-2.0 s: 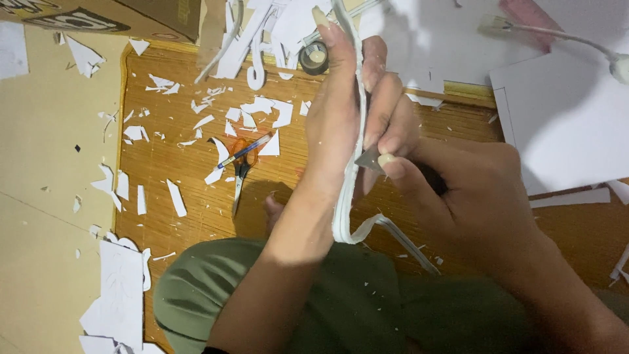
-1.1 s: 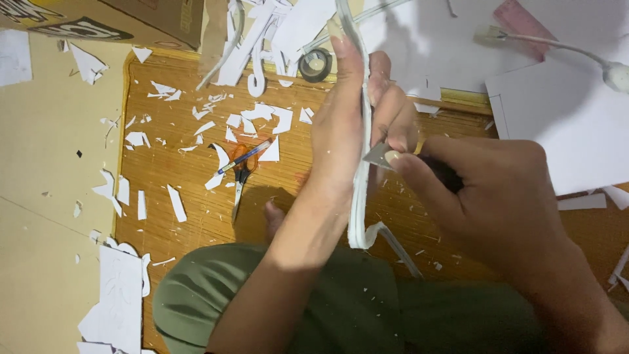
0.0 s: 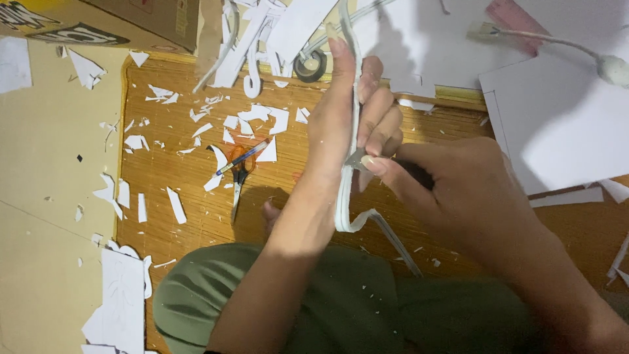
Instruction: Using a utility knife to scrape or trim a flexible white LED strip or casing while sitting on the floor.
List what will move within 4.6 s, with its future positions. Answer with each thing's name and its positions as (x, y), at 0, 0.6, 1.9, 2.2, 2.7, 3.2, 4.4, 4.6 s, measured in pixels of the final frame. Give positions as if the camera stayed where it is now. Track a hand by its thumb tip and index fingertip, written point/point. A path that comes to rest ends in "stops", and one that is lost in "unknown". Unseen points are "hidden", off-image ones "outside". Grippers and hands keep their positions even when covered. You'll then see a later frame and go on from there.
white flexible LED strip: (355, 128) (330, 125) (343, 112) (320, 120) (382, 86) (430, 87) (379, 69) (381, 74)
orange and black utility knife: (418, 175) (409, 195) (387, 208) (432, 192) (483, 147) (460, 152) (425, 175) (411, 189)
left hand: (326, 48)/(362, 98) (273, 48)/(324, 81) (291, 52)/(343, 70) (235, 46)/(292, 40) (290, 34)/(356, 21) (414, 78)/(436, 93) (366, 47)/(389, 64) (372, 47)/(395, 70)
right hand: (382, 163)/(405, 192) (362, 238)/(395, 222) (363, 215)/(377, 188) (386, 209)/(440, 214) (431, 140)/(435, 178) (422, 130)/(411, 158) (386, 173)/(441, 198) (370, 190)/(409, 209)

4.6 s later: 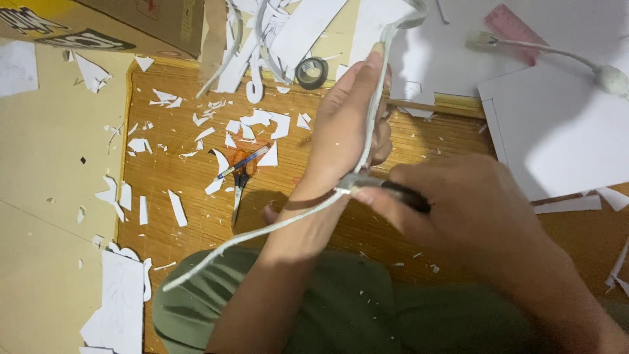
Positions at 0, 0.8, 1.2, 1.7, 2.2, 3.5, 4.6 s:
white flexible LED strip: (378, 87) (360, 94) (357, 96) (355, 95) (361, 83) (373, 32) (403, 48)
orange and black utility knife: (409, 197) (351, 240) (364, 229) (345, 247) (396, 195) (406, 194) (437, 156)
left hand: (370, 61)/(392, 82) (346, 64)/(366, 87) (343, 65)/(364, 86) (344, 70)/(362, 83) (338, 63)/(374, 80) (354, 57)/(380, 102) (382, 62)/(389, 94)
right hand: (368, 198)/(407, 217) (325, 246)/(357, 249) (336, 230)/(380, 246) (320, 250)/(350, 254) (357, 211)/(367, 221) (368, 212)/(410, 219) (395, 150)/(396, 134)

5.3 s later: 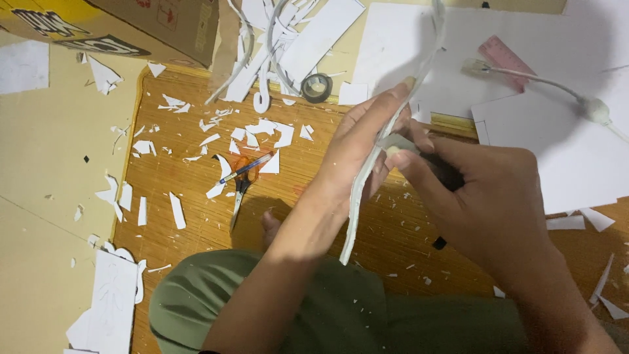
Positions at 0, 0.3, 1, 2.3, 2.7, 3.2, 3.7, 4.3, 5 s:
white flexible LED strip: (418, 79) (417, 78) (421, 79) (429, 86) (433, 87) (425, 80) (424, 80) (423, 81) (417, 79)
orange and black utility knife: (445, 172) (436, 180) (446, 174) (470, 157) (472, 156) (466, 159) (465, 155) (461, 157) (441, 174)
left hand: (399, 95)/(403, 121) (398, 94)/(400, 122) (401, 95)/(404, 127) (413, 98)/(434, 121) (415, 102)/(435, 122) (408, 100)/(430, 118) (409, 100)/(428, 119) (403, 101)/(425, 116) (398, 99)/(407, 127)
right hand: (401, 158)/(411, 134) (394, 172)/(414, 189) (400, 162)/(414, 163) (431, 136)/(440, 134) (434, 141)/(431, 134) (426, 142)/(416, 164) (428, 139)/(424, 140) (418, 146)/(417, 137) (403, 161)/(407, 171)

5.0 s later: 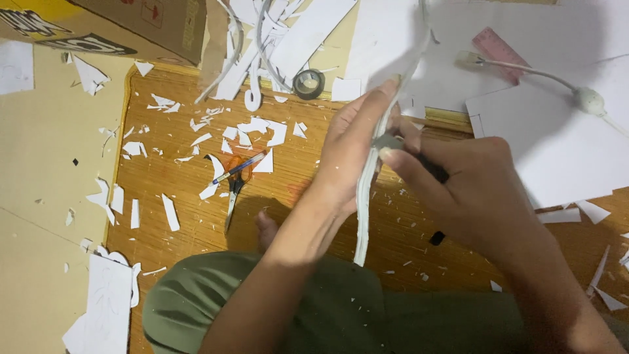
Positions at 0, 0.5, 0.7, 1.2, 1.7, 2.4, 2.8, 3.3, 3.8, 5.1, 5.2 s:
white flexible LED strip: (407, 74) (390, 78) (383, 84) (386, 84) (385, 88) (382, 95) (384, 97) (356, 113) (349, 112) (356, 115) (356, 113)
orange and black utility knife: (433, 169) (409, 190) (386, 210) (428, 183) (414, 181) (392, 179) (384, 182) (362, 210) (378, 192) (385, 174) (385, 178)
left hand: (389, 94)/(398, 123) (373, 82)/(377, 116) (364, 87)/(369, 119) (373, 81)/(403, 88) (368, 79)/(400, 90) (369, 86)/(386, 110) (371, 88)/(387, 112) (344, 93)/(364, 109) (334, 90)/(360, 105) (342, 93)/(363, 106) (340, 94)/(363, 104)
right hand: (394, 157)/(400, 167) (371, 196)/(409, 220) (352, 222)/(387, 233) (391, 178)/(403, 193) (393, 175)/(396, 182) (388, 174)/(406, 213) (387, 178)/(392, 194) (354, 203)/(390, 229) (385, 183)/(405, 212) (396, 169)/(400, 211) (397, 171)/(397, 209)

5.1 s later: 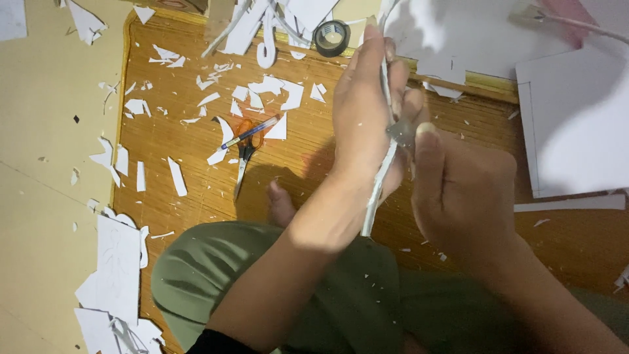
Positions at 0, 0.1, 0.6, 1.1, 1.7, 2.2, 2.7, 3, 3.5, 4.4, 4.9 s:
white flexible LED strip: (383, 64) (383, 62) (386, 52) outside hidden hidden hidden hidden hidden hidden hidden
orange and black utility knife: (412, 141) (411, 145) (422, 151) (525, 181) hidden hidden hidden hidden hidden hidden hidden
left hand: (369, 33)/(394, 53) (366, 36)/(392, 51) (347, 26)/(393, 52) outside/(515, 104) unknown
right hand: (426, 134)/(425, 184) (428, 137)/(422, 181) (429, 140)/(411, 173) (542, 148)/(477, 175) unknown

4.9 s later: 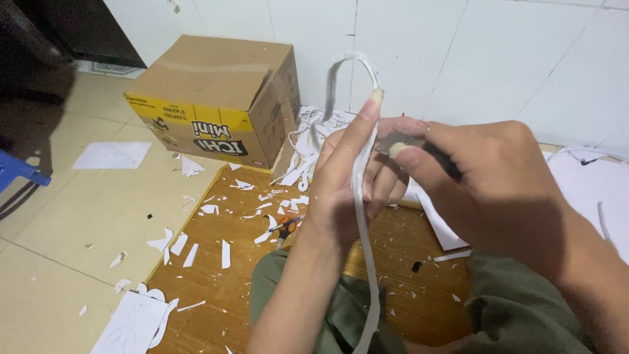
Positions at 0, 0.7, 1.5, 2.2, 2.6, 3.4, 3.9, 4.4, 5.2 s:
white flexible LED strip: (375, 108) (386, 88) (393, 91) (404, 94) (402, 95) (409, 97) (411, 94) (399, 105) (379, 136)
left hand: (365, 107)/(420, 132) (375, 103)/(437, 136) (384, 105)/(441, 139) (387, 102)/(418, 151) (388, 104)/(419, 154) (397, 103)/(425, 149) (398, 98)/(439, 138) (384, 93)/(430, 143) (369, 117)/(398, 123)
right hand: (406, 158)/(393, 133) (390, 151)/(392, 141) (397, 147)/(392, 174) (392, 159)/(393, 174) (392, 159)/(398, 190) (397, 154)/(402, 182) (409, 140)/(400, 179) (393, 146)/(396, 167) (395, 156)/(420, 171)

